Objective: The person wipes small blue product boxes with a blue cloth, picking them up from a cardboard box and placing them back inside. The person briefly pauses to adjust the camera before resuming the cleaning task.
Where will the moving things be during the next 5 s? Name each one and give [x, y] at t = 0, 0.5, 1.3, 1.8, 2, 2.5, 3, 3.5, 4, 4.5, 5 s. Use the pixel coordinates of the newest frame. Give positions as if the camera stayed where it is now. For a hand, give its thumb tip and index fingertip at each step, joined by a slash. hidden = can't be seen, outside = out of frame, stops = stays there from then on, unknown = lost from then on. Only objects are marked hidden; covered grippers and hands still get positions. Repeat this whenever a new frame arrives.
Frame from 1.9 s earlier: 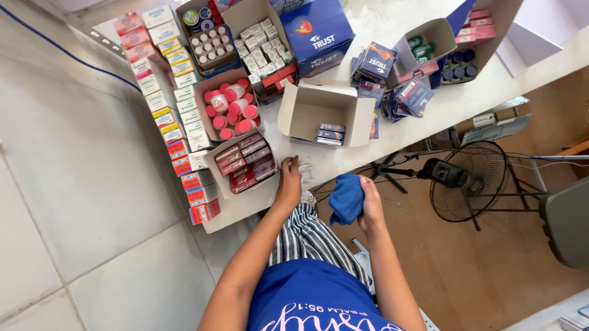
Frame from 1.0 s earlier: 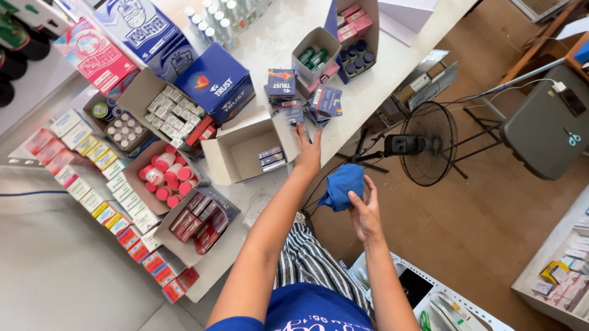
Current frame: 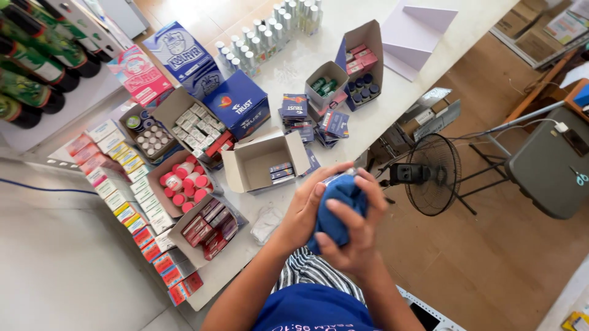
blue cloth: [339, 210] [300, 227] [306, 244] [277, 253] [302, 244] [300, 220] [317, 209] [288, 234] [290, 248] [343, 278] [287, 253]
small blue Trust box: [335, 178] [315, 191] [286, 210] [262, 226] [274, 234] [279, 225] [285, 217] [252, 236] [244, 237] [299, 260] [273, 233]
left hand: [321, 183]/[347, 166] [281, 203]/[299, 212] [265, 185]/[292, 194] [239, 210]/[308, 186] [263, 227]/[330, 190] [298, 174]/[340, 156] [288, 206]/[309, 144] [253, 243]/[293, 165] [227, 220]/[265, 162] [298, 239]/[329, 204] [249, 214]/[303, 201]
right hand: [320, 229]/[338, 197] [290, 225]/[293, 208] [288, 246]/[307, 230] [254, 260]/[271, 253] [287, 252]/[311, 243] [276, 229]/[295, 211] [313, 211]/[332, 183] [275, 229]/[293, 210] [273, 247]/[303, 234] [322, 276]/[369, 268] [270, 259]/[290, 256]

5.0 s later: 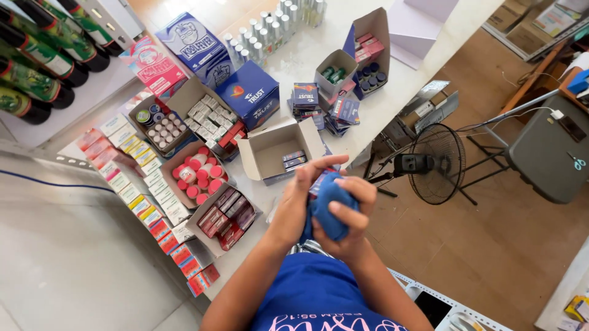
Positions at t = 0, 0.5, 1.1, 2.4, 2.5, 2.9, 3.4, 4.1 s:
blue cloth: [331, 206] [319, 174] [316, 188] [344, 173] [345, 172] [346, 173] [367, 167] [393, 173]
small blue Trust box: [318, 187] [296, 206] [264, 190] [293, 147] [293, 149] [296, 144] [289, 147] [289, 147]
left hand: [298, 167]/[341, 159] [271, 179]/[298, 160] [232, 168]/[268, 156] [297, 152]/[289, 139] [301, 155]/[292, 144] [305, 149]/[296, 137] [340, 174]/[346, 157] [343, 152]/[349, 133]
right hand: [312, 216]/[338, 206] [312, 176]/[322, 159] [307, 191]/[320, 174] [339, 168]/[347, 156] [340, 167]/[348, 155] [341, 168]/[348, 156] [365, 159]/[373, 151] [394, 165]/[404, 158]

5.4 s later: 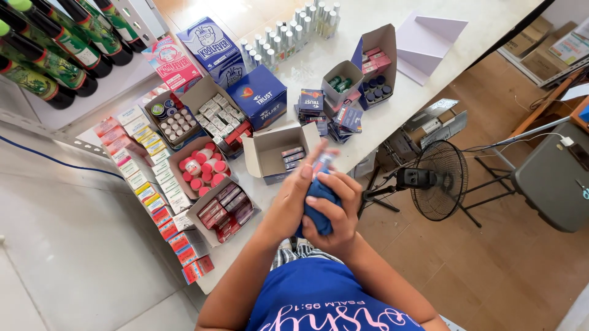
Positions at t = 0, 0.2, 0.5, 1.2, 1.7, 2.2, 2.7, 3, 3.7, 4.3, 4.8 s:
blue cloth: [320, 206] [332, 201] [359, 192] [342, 230] [382, 253] [454, 260] [501, 288] [351, 261] [319, 223] [409, 229] [327, 203]
small blue Trust box: [324, 165] [338, 171] [335, 175] [326, 185] [334, 228] [376, 253] [364, 212] [332, 212] [297, 216] [289, 168] [321, 177]
left hand: [313, 171]/[314, 137] [308, 172]/[342, 157] [329, 203]/[353, 183] [273, 174]/[337, 148] [285, 202]/[358, 207] [376, 200]/[381, 232] [333, 156]/[365, 185] [305, 176]/[338, 185] [292, 189]/[342, 164] [272, 155]/[275, 139] [305, 180]/[307, 174]
right hand: [302, 212]/[313, 197] [316, 204]/[326, 194] [350, 205]/[379, 183] [316, 252]/[347, 248] [355, 291]/[414, 262] [486, 313]/[562, 252] [485, 319]/[575, 310] [324, 277]/[371, 261] [301, 258]/[321, 222] [398, 237]/[419, 221] [313, 215]/[330, 208]

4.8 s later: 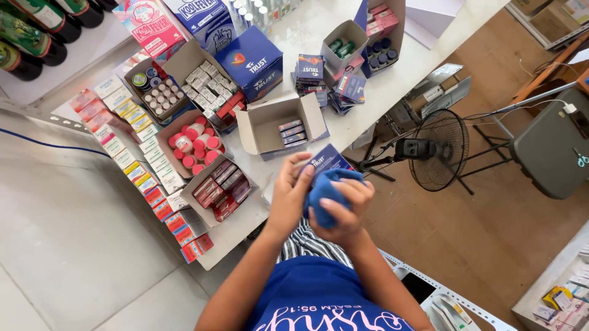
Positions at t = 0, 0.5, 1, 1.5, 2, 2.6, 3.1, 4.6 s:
blue cloth: [331, 195] [346, 152] [324, 152] [322, 154] [316, 157] [322, 163] [333, 126] [339, 126]
small blue Trust box: [325, 164] [295, 148] [291, 105] [289, 107] [296, 112] [299, 116] [292, 120] [292, 120]
crumpled white wipe: [270, 191] [270, 191] [270, 191] [270, 191] [270, 191] [270, 191] [270, 191] [327, 161]
left hand: [307, 167]/[309, 158] [290, 149]/[293, 133] [293, 111]/[296, 106] [288, 123]/[293, 115] [291, 120]/[297, 113] [293, 130]/[301, 117] [276, 132]/[279, 124] [317, 159]/[313, 150]
right hand: [315, 206]/[336, 203] [340, 158]/[357, 147] [319, 158]/[330, 141] [317, 163]/[322, 144] [313, 167]/[315, 147] [316, 157]/[324, 143] [332, 131]/[345, 123] [334, 169]/[346, 145]

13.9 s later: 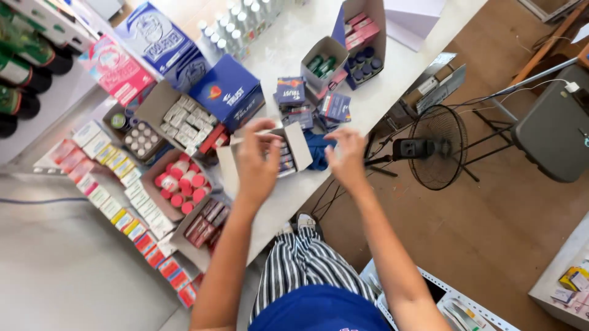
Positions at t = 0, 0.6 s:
left hand: [288, 143]/[285, 126] [349, 127]/[332, 99]
right hand: [328, 152]/[330, 137] [310, 170]/[311, 156]

